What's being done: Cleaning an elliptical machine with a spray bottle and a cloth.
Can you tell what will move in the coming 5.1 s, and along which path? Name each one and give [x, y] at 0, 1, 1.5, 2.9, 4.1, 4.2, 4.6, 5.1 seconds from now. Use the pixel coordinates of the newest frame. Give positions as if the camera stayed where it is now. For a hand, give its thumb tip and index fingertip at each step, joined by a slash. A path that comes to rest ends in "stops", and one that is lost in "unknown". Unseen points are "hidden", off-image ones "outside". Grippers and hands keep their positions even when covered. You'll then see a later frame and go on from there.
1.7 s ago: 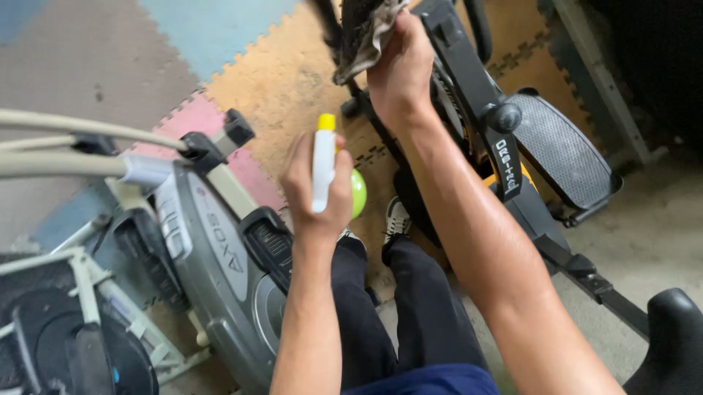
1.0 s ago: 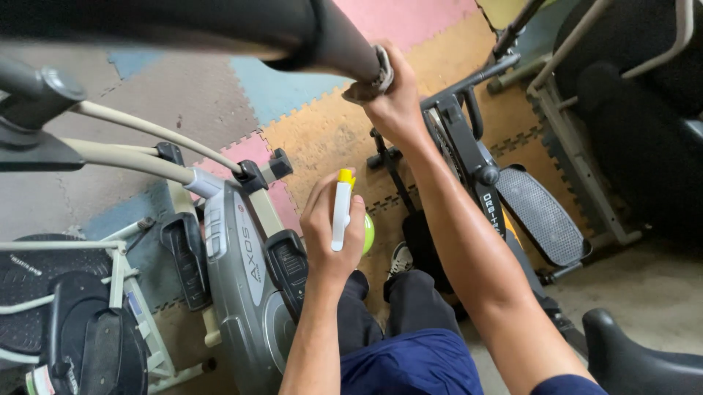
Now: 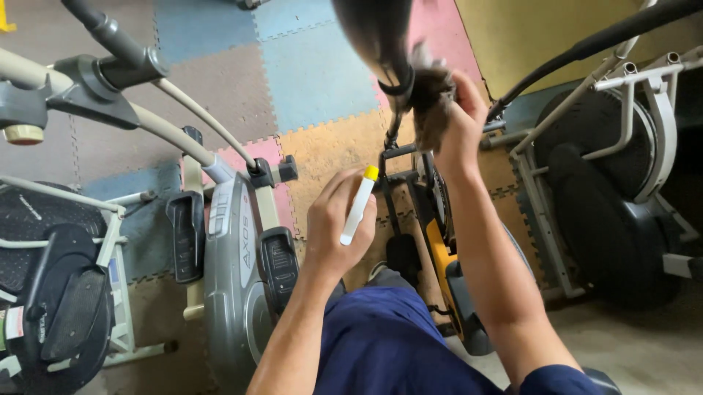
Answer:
green spray bottle with white and yellow trigger: [358, 211] [304, 246] [267, 266] [234, 99] [328, 193] [347, 220] [416, 314] [471, 347]
dirty grey cloth: [432, 99] [390, 59] [418, 101] [313, 68] [389, 215] [403, 239] [474, 346] outside
left hand: [365, 194]/[369, 173] [317, 232]/[326, 207] [276, 258]/[285, 237] [238, 82]/[243, 71] [341, 191]/[361, 180] [360, 220]/[382, 217] [429, 320]/[455, 321] [476, 355]/[526, 358]
right hand: [428, 102]/[423, 74] [368, 86]/[401, 53] [396, 98]/[417, 70] [306, 79]/[309, 73] [377, 224]/[386, 213] [392, 246]/[402, 237] [464, 344]/[476, 342] outside

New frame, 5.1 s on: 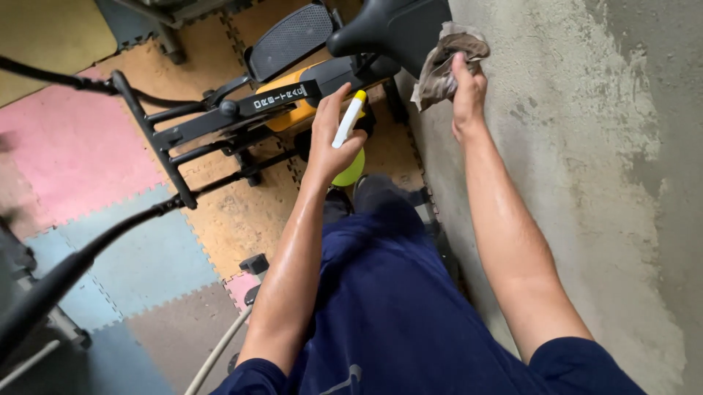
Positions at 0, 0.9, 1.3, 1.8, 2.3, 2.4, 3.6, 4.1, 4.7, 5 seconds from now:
green spray bottle with white and yellow trigger: [348, 143] [397, 76] [391, 78] [369, 103] [359, 99] [358, 100] [283, 131] [272, 126] [237, 139] [238, 139]
dirty grey cloth: [446, 64] [425, 33] [423, 39] [417, 50] [417, 44] [420, 41] [419, 11] [270, 50] [272, 100] [275, 104]
left hand: [356, 136]/[349, 84] [401, 57]/[338, 15] [389, 56]/[335, 26] [367, 77]/[333, 43] [361, 75]/[331, 36] [366, 77]/[336, 35] [271, 112]/[253, 106] [253, 115]/[222, 133] [218, 132]/[221, 132] [218, 131]/[223, 130]
right hand: [461, 56]/[453, 49] [444, 18]/[435, 27] [437, 23]/[436, 44] [433, 34]/[433, 53] [434, 28]/[430, 47] [438, 25]/[435, 46] outside [268, 54]/[262, 40] [272, 117]/[260, 89] [272, 118]/[268, 96]

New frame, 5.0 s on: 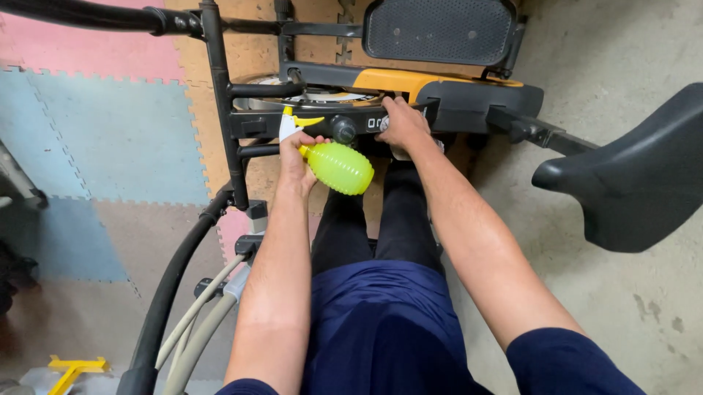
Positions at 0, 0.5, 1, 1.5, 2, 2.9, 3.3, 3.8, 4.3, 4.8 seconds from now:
green spray bottle with white and yellow trigger: [328, 159] [324, 171] [321, 190] [322, 205] [324, 241] [313, 255] [289, 249] [302, 242] [305, 231] [308, 229]
dirty grey cloth: [388, 126] [427, 152] [426, 169] [425, 185] [424, 215] [406, 226] [387, 230] [397, 225] [399, 216] [373, 229]
black and orange elliptical machine with seat: [395, 108] [396, 113] [394, 119] [393, 133] [392, 161] [383, 172] [369, 176] [381, 171] stops
left hand: [309, 138]/[315, 138] [309, 147]/[315, 149] [306, 163]/[311, 166] [306, 175]/[309, 174] [308, 215]/[312, 216] [299, 231]/[304, 230] [276, 224]/[282, 224] [293, 216]/[297, 215] [294, 205]/[298, 208] [293, 204]/[297, 206]
right hand: [377, 144]/[383, 110] [386, 136]/[384, 114] [384, 151]/[380, 137] [384, 171]/[378, 152] [384, 201]/[378, 187] [368, 210]/[364, 201] [352, 216]/[348, 203] [362, 211]/[359, 195] [361, 203]/[360, 180] [367, 211]/[361, 178]

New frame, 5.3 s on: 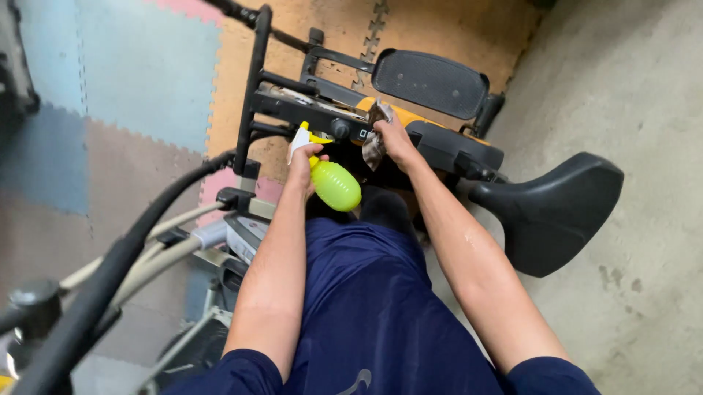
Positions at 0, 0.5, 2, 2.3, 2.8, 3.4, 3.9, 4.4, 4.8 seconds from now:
green spray bottle with white and yellow trigger: [326, 174] [285, 214] [177, 377] [122, 357] [82, 349] [38, 324] outside outside outside
dirty grey cloth: [376, 132] [308, 164] [135, 321] [90, 298] [46, 275] [18, 239] outside outside outside
left hand: [318, 147]/[313, 141] [266, 195]/[262, 178] [139, 387]/[131, 366] [84, 361]/[79, 343] [42, 350]/[44, 330] outside outside outside outside
right hand: [377, 124]/[378, 114] [308, 163]/[299, 146] [147, 331]/[123, 320] [102, 308]/[71, 292] [73, 296]/[40, 265] [39, 260]/[9, 224] outside outside outside

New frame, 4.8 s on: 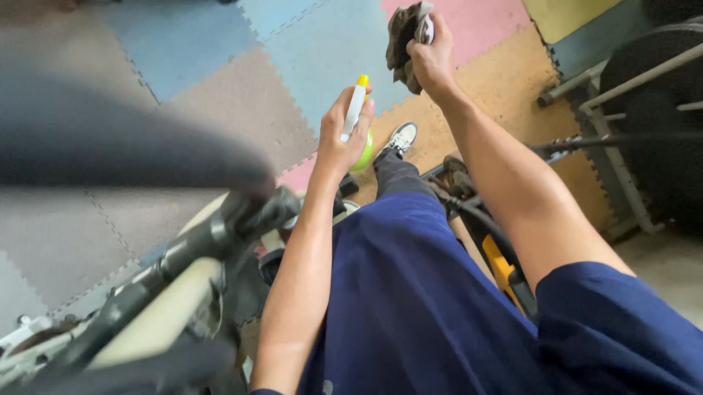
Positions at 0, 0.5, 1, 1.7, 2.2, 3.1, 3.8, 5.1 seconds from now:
green spray bottle with white and yellow trigger: [358, 126] outside outside [600, 8] [519, 109] [555, 102] [553, 111] [479, 128]
dirty grey cloth: [406, 42] outside outside [558, 104] [474, 165] [468, 152] [478, 191] [428, 183]
left hand: [369, 100]/[368, 90] outside outside [601, 15]/[609, 38] [517, 124]/[525, 127] [550, 99]/[551, 121] [547, 112]/[550, 132] [476, 128]/[479, 144]
right hand: [414, 42]/[417, 17] outside [617, 2]/outside [560, 101]/[567, 117] [474, 163]/[476, 177] [486, 136]/[459, 159] [473, 175]/[479, 193] [431, 180]/[426, 191]

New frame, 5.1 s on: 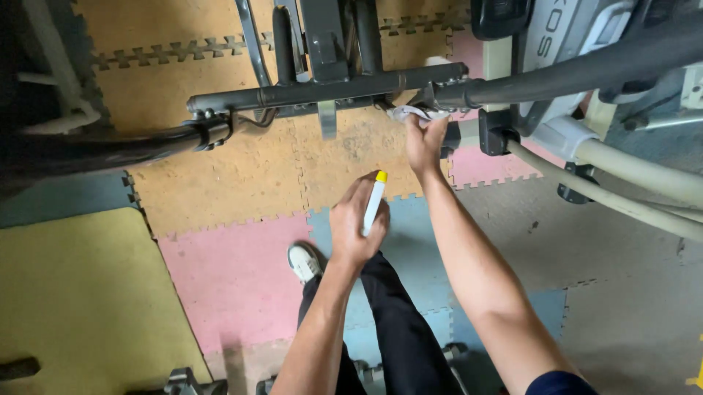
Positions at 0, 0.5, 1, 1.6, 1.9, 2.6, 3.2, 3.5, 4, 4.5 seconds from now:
green spray bottle with white and yellow trigger: [373, 205] [360, 194] [354, 184] [344, 183] [353, 178] [354, 180] [343, 182] [347, 185] [338, 188] [328, 208]
dirty grey cloth: [417, 112] [408, 111] [401, 109] [404, 109] [402, 140] [380, 109] [364, 85] [371, 84] [359, 97] [343, 115]
left hand: [380, 207]/[380, 174] [365, 197]/[366, 174] [359, 186]/[358, 164] [347, 184]/[347, 166] [355, 173]/[352, 151] [357, 175]/[357, 157] [345, 178]/[348, 162] [350, 183]/[351, 164] [340, 186]/[340, 169] [331, 203]/[332, 186]
right hand: [410, 115]/[429, 101] [402, 124]/[405, 107] [400, 126]/[398, 109] [396, 127]/[396, 112] [401, 161]/[386, 143] [352, 56]/[357, 51] [366, 77]/[367, 63] [359, 92]/[352, 89] [360, 89]/[345, 83] [353, 104]/[350, 90]

